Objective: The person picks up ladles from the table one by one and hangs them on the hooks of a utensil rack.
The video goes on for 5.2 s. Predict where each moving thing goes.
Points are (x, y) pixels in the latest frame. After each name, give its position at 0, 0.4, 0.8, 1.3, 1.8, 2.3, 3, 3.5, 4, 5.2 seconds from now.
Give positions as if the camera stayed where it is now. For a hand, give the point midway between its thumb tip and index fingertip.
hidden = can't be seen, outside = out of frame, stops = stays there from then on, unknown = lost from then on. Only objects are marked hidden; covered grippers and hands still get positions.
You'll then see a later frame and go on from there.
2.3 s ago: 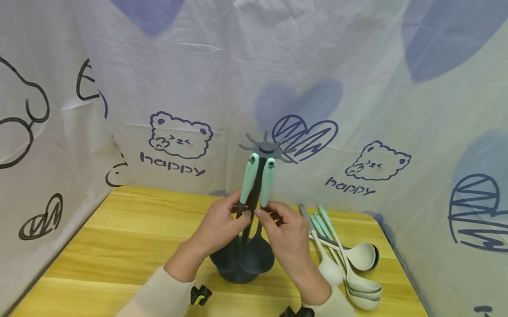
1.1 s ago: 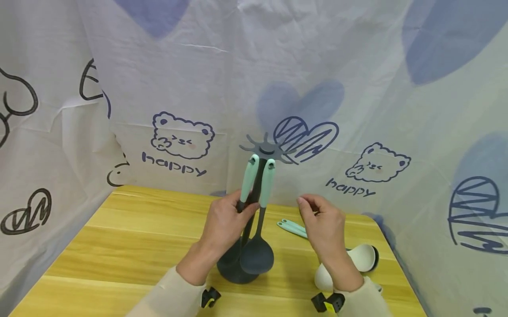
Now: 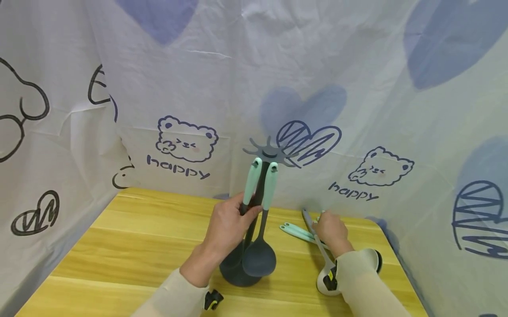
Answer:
white ladle with grey handle: (322, 250) (322, 250) (322, 250) (321, 250) (323, 248) (319, 238) (316, 233) (309, 230) (305, 234) (298, 230)
right hand: (312, 224) (312, 226) (311, 233) (308, 232) (312, 232) (306, 226) (305, 218) (301, 213) (297, 216) (286, 214)

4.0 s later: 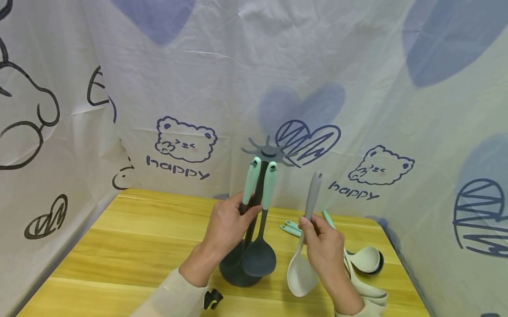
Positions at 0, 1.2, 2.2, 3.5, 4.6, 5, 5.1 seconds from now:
white ladle with grey handle: (303, 234) (295, 231) (288, 215) (276, 212) stops
right hand: (297, 216) (285, 214) (279, 203) (268, 202) (269, 206) (289, 204) (294, 205)

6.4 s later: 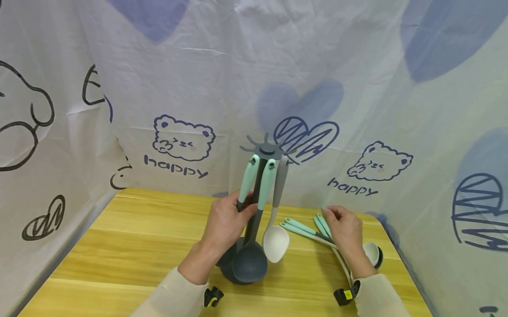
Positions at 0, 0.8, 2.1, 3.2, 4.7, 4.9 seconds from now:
white ladle with mint handle: (343, 249) (343, 249) (342, 241) (318, 215) (302, 203) (302, 202)
right hand: (320, 207) (339, 220) (334, 233) (310, 205) (295, 199) (294, 199)

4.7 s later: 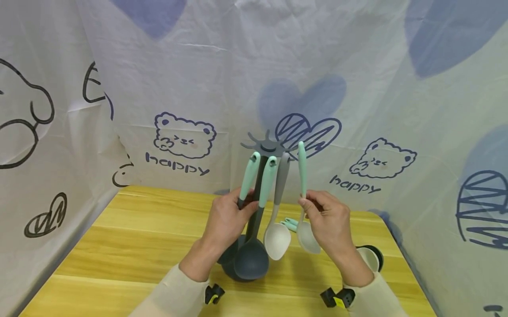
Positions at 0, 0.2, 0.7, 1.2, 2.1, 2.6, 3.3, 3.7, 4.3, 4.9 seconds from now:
dark ladle with mint handle: (259, 217) (259, 217) (259, 217) (259, 217) (259, 217) (259, 217) (259, 217) (250, 218) (234, 211) (228, 210)
white ladle with grey handle: (275, 208) (275, 208) (275, 208) (275, 208) (275, 208) (275, 208) (275, 208) (268, 211) (256, 211) (257, 210)
white ladle with mint handle: (304, 201) (304, 200) (300, 197) (290, 193) (281, 196) (283, 196) (285, 195) (283, 195) (276, 203) (269, 198)
left hand: (256, 197) (256, 197) (256, 197) (256, 197) (254, 196) (254, 199) (258, 202) (255, 203) (245, 203) (230, 190)
right hand: (297, 196) (296, 197) (292, 193) (285, 190) (276, 197) (278, 193) (287, 198) (289, 202) (288, 206) (283, 208)

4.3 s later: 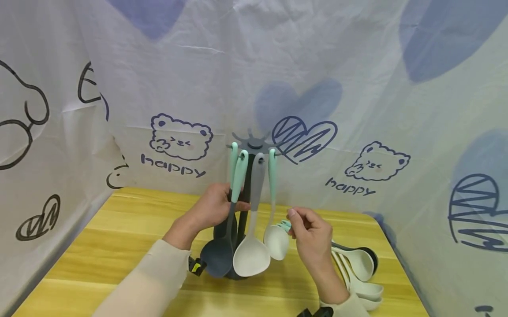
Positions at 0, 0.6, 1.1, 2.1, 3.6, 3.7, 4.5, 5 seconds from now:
dark ladle with mint handle: (231, 213) (225, 212) (240, 212) (236, 208) (225, 194) stops
white ladle with grey handle: (254, 214) (255, 213) (255, 213) (256, 213) (229, 220) (228, 220) (227, 219) (231, 217)
white ladle with mint handle: (273, 205) (267, 201) (267, 201) (266, 199) (242, 217) stops
left hand: (242, 206) (227, 192) (239, 206) (247, 204) (239, 209) (239, 209) (243, 206) (243, 204)
right hand: (285, 209) (280, 210) (279, 211) (273, 202) (237, 218) (237, 218) (236, 221) (261, 217)

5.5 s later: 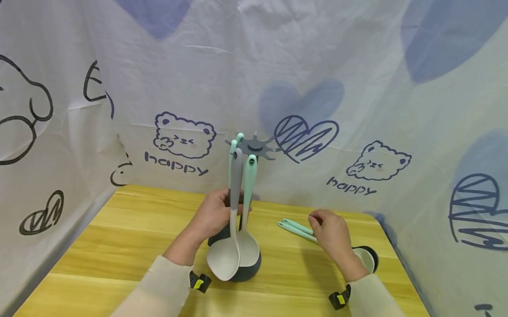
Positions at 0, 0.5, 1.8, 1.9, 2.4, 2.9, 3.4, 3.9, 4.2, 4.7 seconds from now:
white ladle with mint handle: (317, 240) (327, 244) (330, 233) (331, 230) (323, 223) (306, 225) (298, 223) (296, 221) (288, 225) (286, 222)
right hand: (305, 216) (311, 232) (315, 226) (316, 223) (309, 212) (294, 214) (283, 214) (278, 219) (274, 220) (270, 218)

